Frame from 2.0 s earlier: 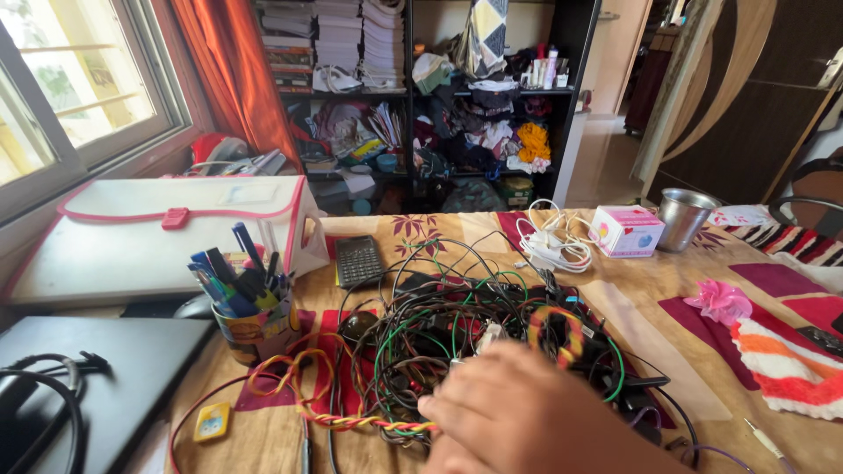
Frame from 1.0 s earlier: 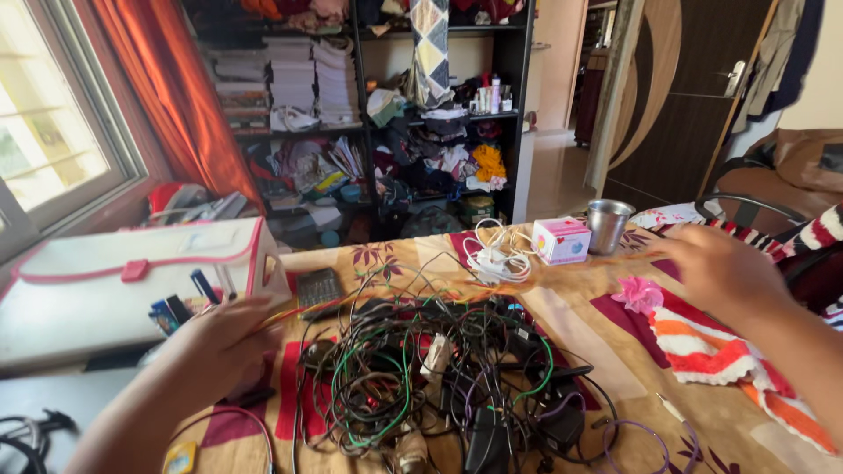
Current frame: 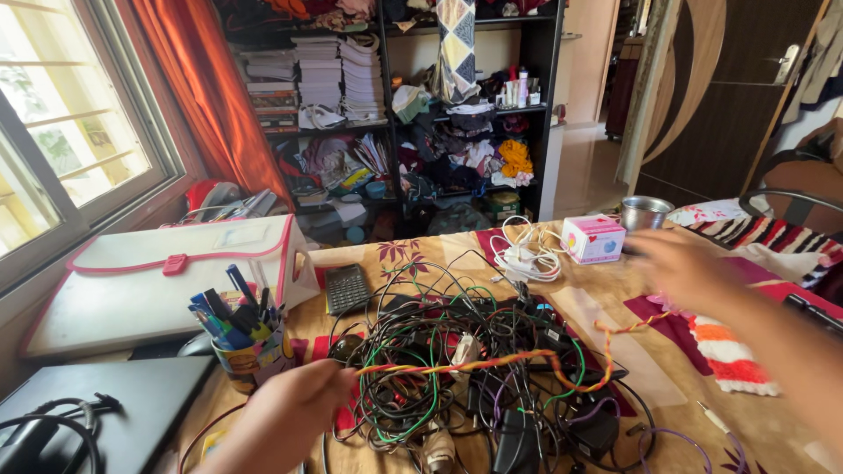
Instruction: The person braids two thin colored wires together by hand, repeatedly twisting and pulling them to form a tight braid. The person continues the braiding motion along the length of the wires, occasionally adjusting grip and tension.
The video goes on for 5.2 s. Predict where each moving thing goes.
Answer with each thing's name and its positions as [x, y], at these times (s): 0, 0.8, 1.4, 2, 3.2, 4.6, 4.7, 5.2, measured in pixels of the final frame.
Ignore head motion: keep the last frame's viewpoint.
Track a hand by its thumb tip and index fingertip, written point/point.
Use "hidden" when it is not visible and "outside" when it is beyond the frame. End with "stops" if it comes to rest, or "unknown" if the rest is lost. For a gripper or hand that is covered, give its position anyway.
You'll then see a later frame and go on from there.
red and yellow twisted wire: [507, 359] [469, 394] [451, 369] [446, 338] [447, 361] [407, 347] [416, 355] [456, 387]
left hand: [328, 373]/[332, 393] [453, 387]/[451, 386] [426, 341]/[430, 339] [383, 330]/[407, 328] [447, 365]/[475, 385] [461, 380]/[432, 373] [465, 384]/[435, 382] [476, 396]/[497, 418]
right hand: [639, 266]/[628, 240] [479, 400]/[487, 385] [472, 388]/[475, 376] [481, 369]/[462, 348] [459, 360]/[465, 353] [461, 391]/[473, 383] [469, 385]/[478, 379] [495, 355]/[499, 353]

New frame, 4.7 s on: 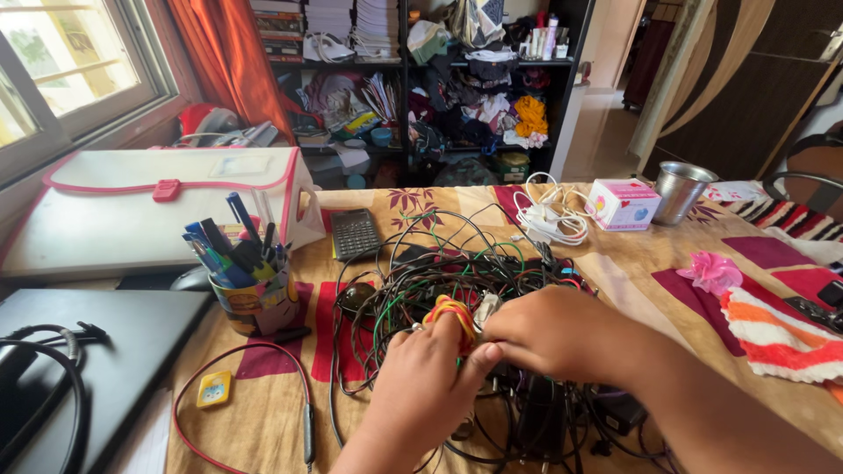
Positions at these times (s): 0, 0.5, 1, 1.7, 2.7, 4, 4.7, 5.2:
red and yellow twisted wire: [450, 315] [507, 357] [460, 317] [466, 374] [514, 141] [519, 203] stops
thin green wire: [660, 321] [660, 321] [660, 321] [660, 321] [660, 321] [605, 256] [611, 270] [576, 296]
tangled pile of black cables: [468, 323] [468, 323] [468, 323] [468, 323] [468, 323] [468, 323] [491, 319] [486, 320]
left hand: [491, 350]/[455, 345] [511, 366]/[528, 390] [487, 346]/[476, 333] [429, 355]/[444, 372] [478, 262]/[459, 232] [476, 267]/[466, 250] [550, 358]/[540, 352] [552, 362]/[548, 326]
right hand: [493, 352]/[501, 345] [527, 322]/[528, 320] [500, 384]/[518, 376] [476, 390]/[460, 341] [523, 155]/[523, 139] [619, 300]/[599, 295] [585, 359]/[582, 353] [585, 358]/[587, 349]

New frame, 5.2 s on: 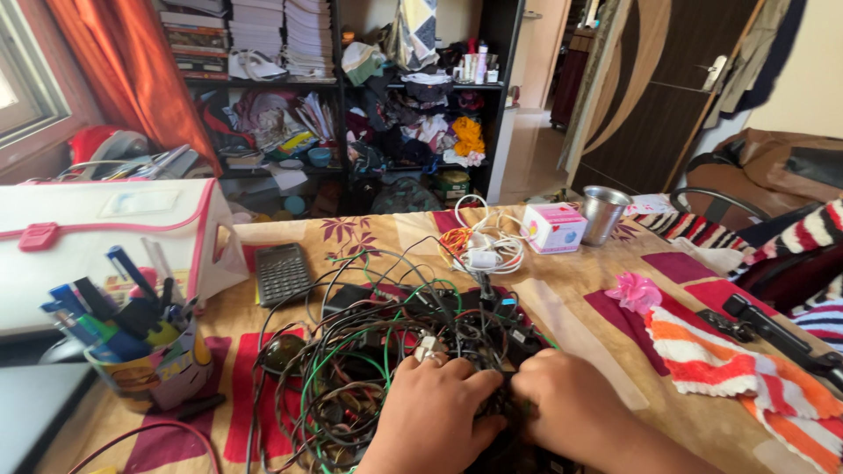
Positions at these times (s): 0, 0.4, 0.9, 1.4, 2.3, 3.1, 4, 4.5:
thin green wire: [516, 375] [557, 294] [516, 312] [460, 294] [455, 300] [447, 307] [481, 314] [483, 307]
left hand: [498, 428]/[491, 384] [492, 391]/[483, 368] [418, 344]/[405, 332] [423, 351]/[395, 306] [423, 355]/[395, 307] [419, 356]/[401, 313] [467, 316]/[467, 302] [473, 306]/[460, 305]
right hand: [533, 412]/[535, 402] [551, 296]/[576, 292] [526, 321]/[520, 310] [483, 299]/[472, 288] [468, 310]/[468, 301] [476, 317]/[474, 318] [484, 324]/[500, 313] [495, 296]/[506, 287]

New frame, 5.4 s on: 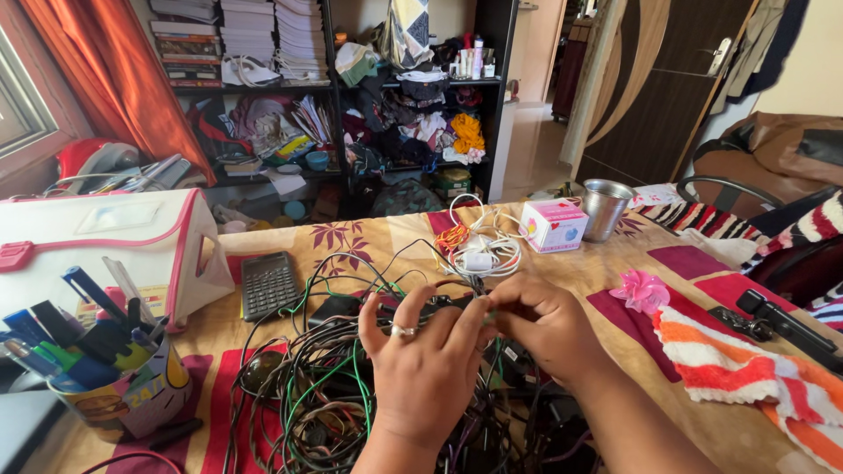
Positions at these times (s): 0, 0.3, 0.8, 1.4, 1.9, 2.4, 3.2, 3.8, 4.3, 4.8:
thin green wire: [489, 313] [466, 310] [476, 314] [518, 266] [441, 308] [446, 326] [450, 323] [420, 356] [417, 376] [373, 365]
left hand: [485, 324]/[483, 298] [454, 315]/[450, 309] [348, 303]/[369, 310] [476, 348]/[468, 340] [382, 329]/[365, 310] [384, 365]/[377, 343] [390, 356]/[374, 349] [400, 365]/[379, 371] [414, 380]/[382, 389] [332, 360]/[389, 333]
right hand: [492, 320]/[486, 307] [476, 325]/[471, 304] [493, 300]/[488, 299] [615, 242]/[575, 237] [552, 265]/[542, 232] [467, 339]/[459, 318] [466, 330]/[460, 320] [420, 374]/[422, 341] [444, 360]/[441, 320] [491, 299]/[475, 285]

